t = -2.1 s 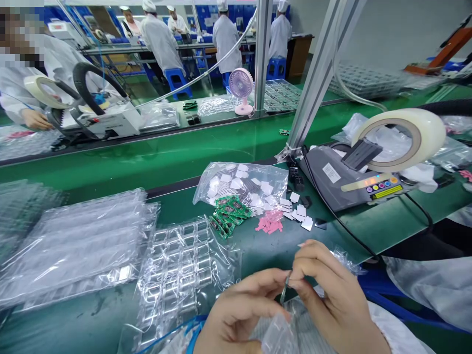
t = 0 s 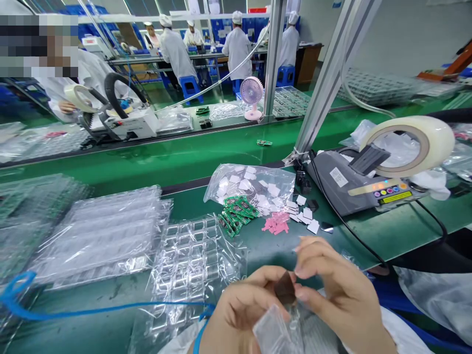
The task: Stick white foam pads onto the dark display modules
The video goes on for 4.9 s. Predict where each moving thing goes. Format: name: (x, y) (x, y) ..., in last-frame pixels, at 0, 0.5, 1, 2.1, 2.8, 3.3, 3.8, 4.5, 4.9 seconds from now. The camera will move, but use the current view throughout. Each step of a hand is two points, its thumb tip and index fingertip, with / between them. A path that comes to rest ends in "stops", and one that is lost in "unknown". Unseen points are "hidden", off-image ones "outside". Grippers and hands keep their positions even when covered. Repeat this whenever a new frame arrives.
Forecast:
dark display module: (285, 288) (289, 282) (299, 274) (299, 247) (270, 290) (268, 284) (257, 283) (268, 286) (272, 285)
clear plastic frame: (271, 331) (282, 316) (291, 305) (264, 284) (265, 288) (268, 284) (257, 283) (268, 286) (272, 285)
right hand: (298, 290)/(295, 279) (300, 268)/(299, 280) (326, 288)/(323, 300) (307, 259)/(299, 245) (282, 295)/(265, 280) (284, 294)/(267, 270) (285, 248)/(278, 235) (284, 240)/(282, 247) (292, 245)/(289, 254)

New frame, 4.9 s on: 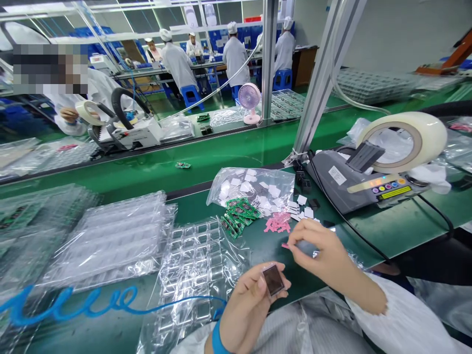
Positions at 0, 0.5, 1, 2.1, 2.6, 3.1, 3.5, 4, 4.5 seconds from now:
dark display module: (273, 280) (283, 286) (287, 284) (274, 297) (282, 296) (290, 295) (284, 279) (287, 282) (286, 287)
clear plastic frame: (273, 280) (283, 287) (287, 284) (274, 297) (282, 296) (290, 295) (284, 279) (287, 282) (286, 288)
pink connector strip: (285, 245) (279, 274) (285, 270) (269, 280) (273, 274) (277, 269) (280, 265) (284, 267) hidden
white foam pad: hidden hidden (316, 222) hidden hidden hidden (301, 266) (307, 270) (294, 278)
left hand: (265, 274)/(282, 266) (281, 279)/(295, 282) (279, 276)/(298, 280) (264, 300)/(295, 282) unknown
right hand: (292, 242)/(289, 251) (285, 263)/(290, 278) (310, 227)/(312, 221) unknown

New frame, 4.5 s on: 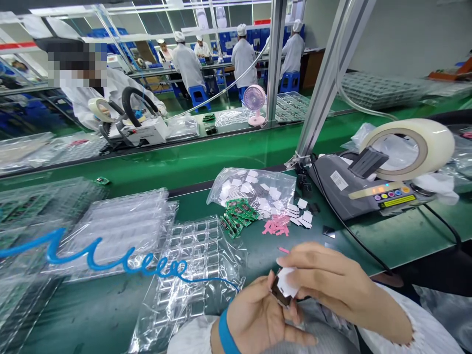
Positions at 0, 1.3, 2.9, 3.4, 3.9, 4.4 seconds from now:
dark display module: (280, 291) hidden hidden (299, 279) (290, 276) (273, 274)
clear plastic frame: (280, 292) (283, 297) hidden (299, 281) (290, 277) (273, 275)
pink connector strip: hidden hidden hidden (297, 264) (288, 262) (273, 260)
white foam pad: (287, 282) (286, 295) hidden hidden hidden hidden
left hand: (273, 269)/(297, 296) (279, 284)/(297, 296) unknown
right hand: (305, 289)/(285, 283) (294, 309)/(288, 309) (393, 208)/(377, 212) (401, 214)/(385, 221) (350, 302)/(347, 310) (285, 274)/(289, 290)

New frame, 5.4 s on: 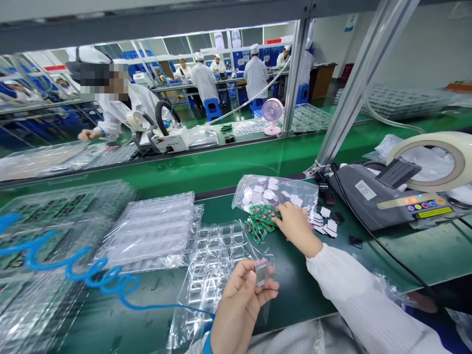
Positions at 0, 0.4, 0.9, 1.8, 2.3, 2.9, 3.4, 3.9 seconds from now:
clear plastic frame: (261, 272) (261, 268) (296, 283) hidden hidden hidden hidden hidden
green circuit board: (274, 215) (283, 233) (305, 271) (300, 292) (296, 287) (261, 184) (228, 156) (226, 159)
left hand: (256, 267)/(263, 265) (265, 275)/(261, 254) (314, 302)/(312, 274) (316, 310)/(302, 286) (320, 310)/(300, 287) (268, 183)/(267, 186) (230, 149)/(225, 148) (235, 152)/(234, 152)
right hand: (273, 216)/(278, 213) (287, 230)/(282, 221) (315, 261)/(296, 249) (318, 304)/(310, 284) (310, 287)/(306, 288) unknown

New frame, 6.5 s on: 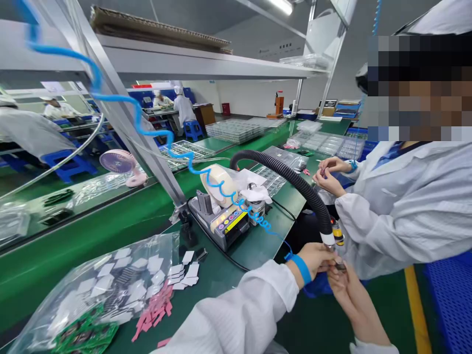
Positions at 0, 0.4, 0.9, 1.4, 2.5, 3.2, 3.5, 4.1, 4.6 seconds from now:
dark display module: (340, 266) (326, 262) outside hidden outside outside outside outside hidden
clear plastic frame: hidden (296, 255) outside hidden hidden hidden hidden hidden hidden
left hand: (337, 253)/(339, 254) (301, 256)/(299, 254) unknown
right hand: (340, 261)/(338, 262) (328, 261)/(324, 257) outside/(165, 325) outside outside outside outside unknown

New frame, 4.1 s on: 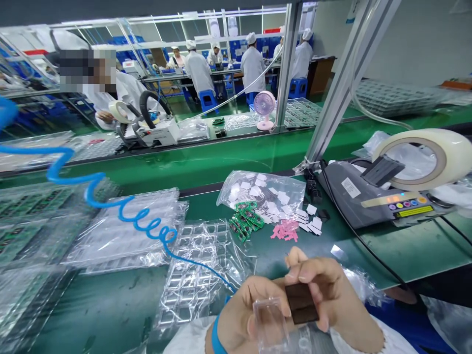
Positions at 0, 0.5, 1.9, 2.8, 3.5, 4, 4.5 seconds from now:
dark display module: (301, 303) (295, 290) (301, 269) (307, 291) (278, 278) (265, 280) (271, 283)
clear plastic frame: (270, 325) (286, 329) (290, 288) (286, 287) (278, 279) (265, 281) (271, 284)
left hand: (261, 337)/(292, 315) outside/(301, 327) (297, 310)/(304, 289) (285, 293)/(296, 276) (271, 280)/(283, 264) (255, 285)/(269, 264) (261, 275)/(281, 270)
right hand: (325, 340)/(304, 285) (312, 280)/(313, 286) (321, 279)/(318, 263) (315, 300)/(314, 275) (301, 285)/(291, 254) (296, 248)/(296, 255) (300, 243)/(296, 251)

